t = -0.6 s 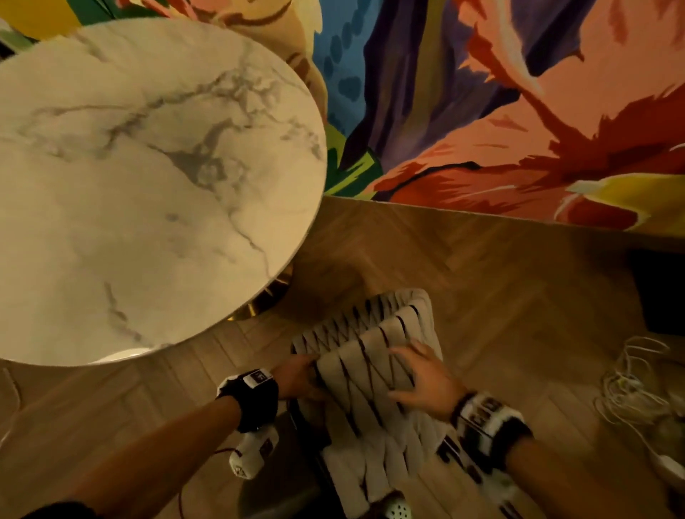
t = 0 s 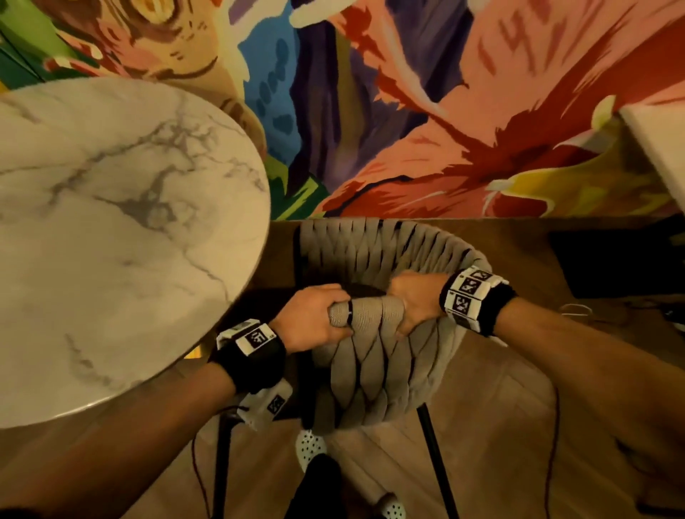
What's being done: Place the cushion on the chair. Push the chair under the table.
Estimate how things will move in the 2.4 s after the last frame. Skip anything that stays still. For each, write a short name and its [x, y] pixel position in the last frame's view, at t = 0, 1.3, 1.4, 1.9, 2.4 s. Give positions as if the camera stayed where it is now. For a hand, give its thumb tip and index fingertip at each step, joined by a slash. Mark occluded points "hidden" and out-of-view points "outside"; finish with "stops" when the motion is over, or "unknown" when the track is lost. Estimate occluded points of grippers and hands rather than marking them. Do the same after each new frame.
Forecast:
woven gray chair with dark seat: [369, 319] [413, 366] [411, 363] [386, 295] [359, 239]
left hand: [353, 336]/[350, 315] [232, 487]/[248, 494] outside outside [217, 401]/[228, 406]
right hand: [395, 340]/[405, 324] [445, 497]/[430, 489] [439, 490]/[423, 480] [426, 387]/[420, 405] [409, 311]/[407, 325]

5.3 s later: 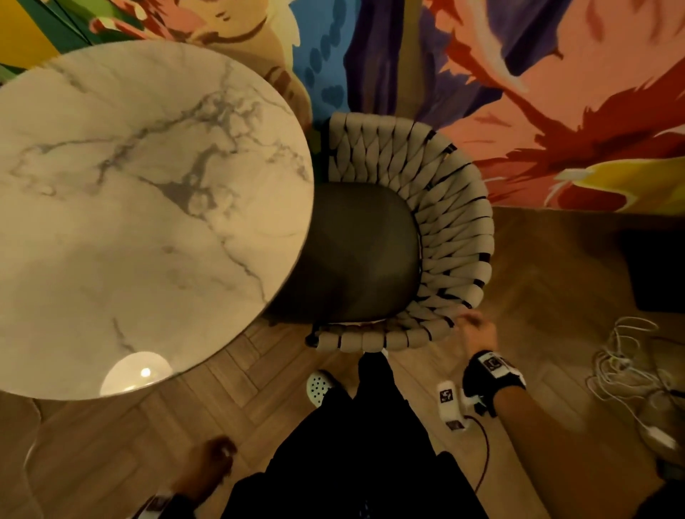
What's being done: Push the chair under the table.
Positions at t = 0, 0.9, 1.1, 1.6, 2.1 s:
woven gray chair with dark seat: hidden [384, 243] [384, 242] [390, 236] [396, 228]

